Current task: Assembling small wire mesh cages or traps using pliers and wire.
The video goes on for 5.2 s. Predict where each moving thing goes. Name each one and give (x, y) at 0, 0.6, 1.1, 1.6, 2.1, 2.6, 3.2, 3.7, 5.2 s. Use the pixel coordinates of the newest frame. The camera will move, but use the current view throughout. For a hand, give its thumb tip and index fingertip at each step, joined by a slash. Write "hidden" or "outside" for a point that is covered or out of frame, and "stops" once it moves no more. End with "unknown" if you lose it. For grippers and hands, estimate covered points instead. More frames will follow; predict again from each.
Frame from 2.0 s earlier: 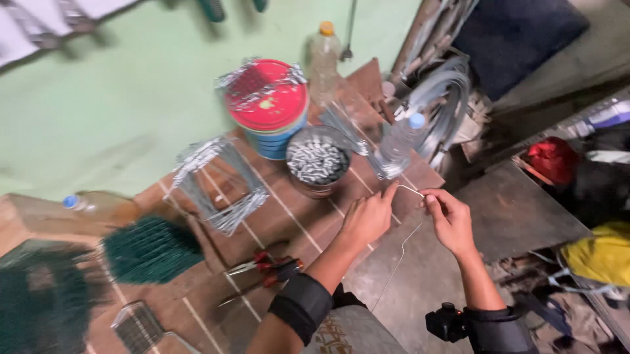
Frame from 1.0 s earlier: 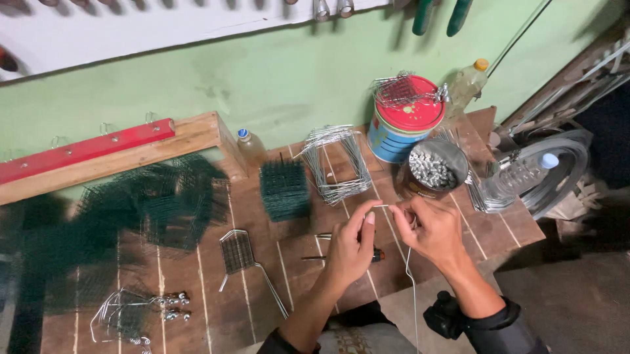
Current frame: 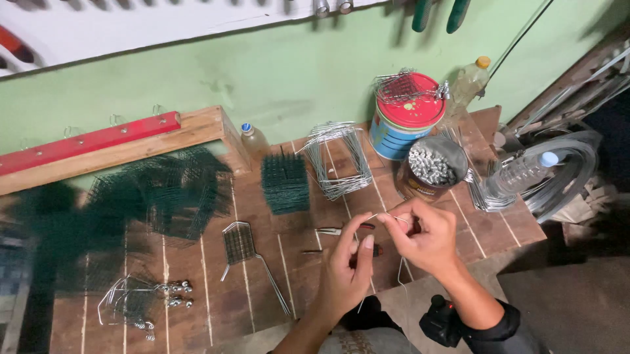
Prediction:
bent silver wire frame: (388, 216) (353, 213) (348, 220) (343, 207) (351, 186) (357, 183) (346, 216) (334, 229) (293, 221)
left hand: (370, 238)/(370, 214) (330, 220)/(341, 224) (324, 216)/(332, 235) (321, 202)/(328, 217) (313, 197)/(340, 194) (335, 207)/(344, 187) (331, 219)/(334, 206) (317, 238)/(322, 225) (263, 235)/(284, 226)
right hand: (384, 217)/(396, 216) (378, 232)/(368, 230) (363, 232)/(356, 233) (363, 224)/(358, 226) (370, 208)/(362, 206) (383, 199)/(376, 196) (366, 222)/(360, 227) (348, 234)/(344, 231) (325, 231)/(322, 247)

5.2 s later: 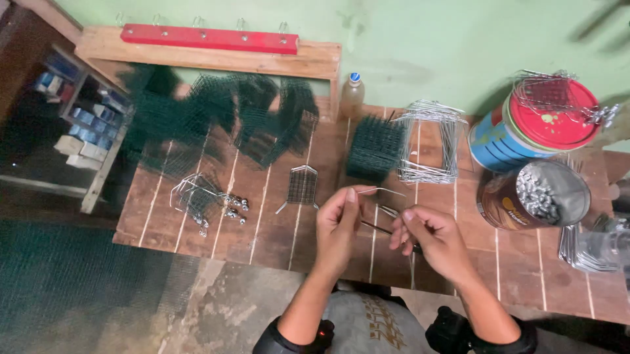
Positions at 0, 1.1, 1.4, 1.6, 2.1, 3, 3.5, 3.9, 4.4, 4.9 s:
bent silver wire frame: (382, 191) (334, 173) (342, 176) (359, 187) (378, 197) (394, 200) (406, 208) (396, 191) (398, 205) (381, 206)
left hand: (352, 192)/(373, 192) (308, 211)/(304, 181) (316, 216)/(310, 181) (331, 225)/(330, 184) (352, 221)/(363, 191) (369, 227)/(373, 192) (378, 240)/(389, 198) (370, 218)/(374, 187) (382, 209)/(391, 194) (365, 212)/(370, 200)
right hand: (407, 214)/(395, 228) (368, 199)/(357, 208) (366, 202)/(360, 189) (371, 191)/(375, 188) (373, 198)/(386, 195) (394, 205)/(405, 196) (412, 206)/(415, 202) (414, 205)/(416, 195) (407, 210)/(415, 216) (391, 221)/(396, 206)

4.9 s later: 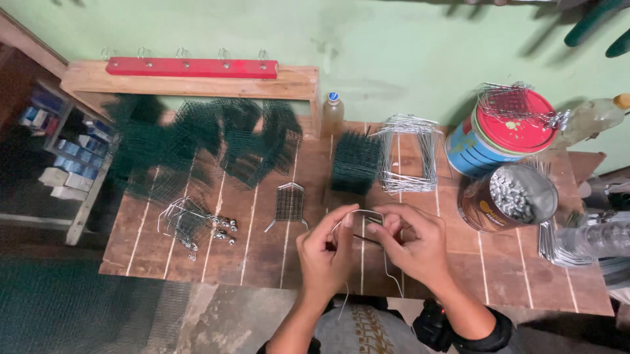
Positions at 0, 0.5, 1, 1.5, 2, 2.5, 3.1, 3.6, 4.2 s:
bent silver wire frame: (364, 211) (361, 210) (356, 208) (350, 208) (344, 214) (331, 217) (339, 196) (301, 180) (297, 154)
left hand: (349, 218)/(353, 206) (348, 208)/(346, 219) (344, 207)/(344, 217) (336, 211)/(338, 215) (325, 213)/(335, 224) (309, 215)/(320, 218) (312, 230)/(319, 202) (275, 218)/(280, 195) (294, 229)/(281, 194)
right hand: (375, 225)/(379, 210) (379, 227)/(377, 217) (377, 233)/(366, 233) (369, 234)/(362, 236) (360, 239)/(354, 240) (351, 246)/(346, 255) (359, 224)/(352, 229) (340, 250)/(333, 248) (355, 217)/(345, 203)

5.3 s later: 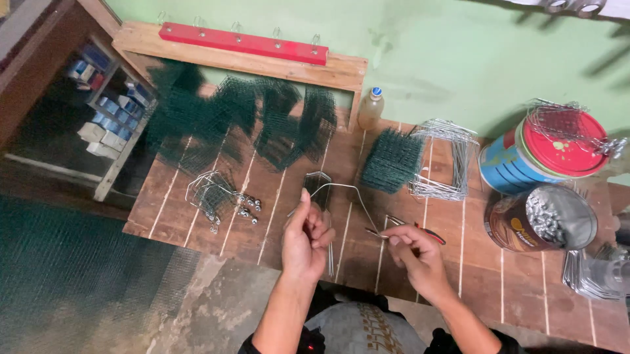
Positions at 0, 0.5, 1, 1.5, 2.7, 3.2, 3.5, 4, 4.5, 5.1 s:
bent silver wire frame: (341, 186) (371, 208) (383, 239) (383, 243) (387, 199) (369, 186) (360, 177) (427, 162) (472, 155) (478, 153)
left hand: (301, 194)/(308, 220) (343, 214)/(347, 226) (393, 242)/(381, 257) (388, 243)/(383, 253) (356, 213)/(369, 202) (336, 208)/(342, 189) (331, 205)/(341, 189) (364, 170)/(363, 153) (397, 175)/(407, 124) (399, 167)/(417, 119)
right hand: (394, 240)/(384, 237) (392, 238)/(379, 236) (396, 239)/(390, 249) (397, 240)/(391, 246) (420, 219)/(401, 217) (400, 220)/(389, 221) (386, 216)/(374, 217) (440, 230)/(430, 225) (485, 221)/(471, 219) (499, 218)/(485, 215)

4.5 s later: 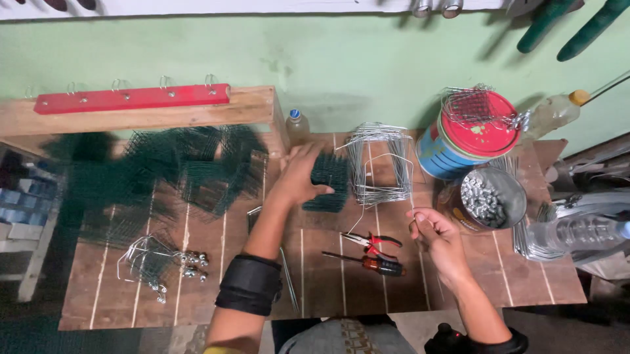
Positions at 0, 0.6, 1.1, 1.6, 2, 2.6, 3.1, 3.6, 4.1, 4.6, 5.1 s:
bent silver wire frame: (391, 155) (397, 151) (402, 146) (397, 123) (389, 128) (391, 133) (394, 129) (381, 137) (381, 137) (377, 148) (374, 144)
small green wire mesh square: hidden (330, 175) (324, 149) (370, 147) (368, 150) (379, 153) (381, 156) (381, 160) (381, 156) (376, 161) (376, 162)
left hand: (330, 194)/(323, 142) (325, 190)/(325, 140) (314, 152)/(311, 128) (353, 158)/(361, 140) (346, 159)/(344, 140) (357, 172)/(358, 137) (358, 193)/(362, 133) (376, 193)/(365, 139) (363, 174)/(358, 144) (351, 161)/(349, 148) (366, 177)/(356, 146)
right hand: (419, 217)/(408, 217) (432, 209)/(420, 208) (430, 209)/(417, 208) (370, 199)/(372, 203) (387, 201)/(392, 190) (405, 193)/(408, 170) (419, 196)/(430, 185) (399, 204)/(400, 204) (418, 200)/(409, 200) (409, 207)/(403, 209) (408, 206)/(402, 209)

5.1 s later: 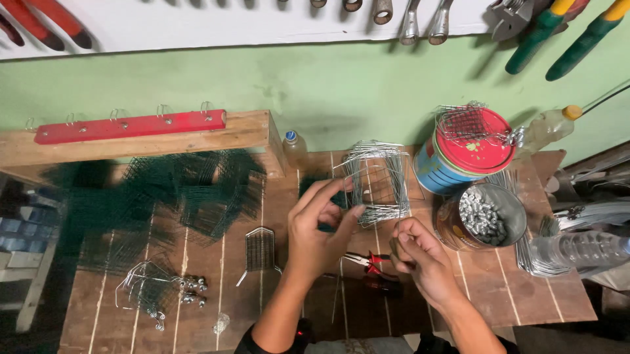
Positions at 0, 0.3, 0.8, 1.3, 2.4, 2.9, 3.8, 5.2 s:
bent silver wire frame: (368, 171) (361, 171) (346, 170) (350, 167) (376, 193) (376, 198) (375, 196) (369, 205)
small green wire mesh square: (368, 195) (360, 197) (341, 197) (350, 196) (366, 226) (367, 231) (368, 232) (360, 233)
left hand: (358, 209)/(347, 178) (345, 219)/(329, 171) (332, 222)/(291, 158) (328, 225)/(316, 175) (330, 256)/(341, 201) (333, 250)/(349, 206) (339, 243)/(343, 211) (327, 226)/(344, 213)
right hand: (403, 234)/(398, 237) (394, 232)/(391, 230) (380, 228)/(371, 228) (384, 226)/(374, 223) (405, 205)/(400, 200) (403, 212)/(403, 209) (401, 209)/(403, 205) (391, 216)/(390, 214)

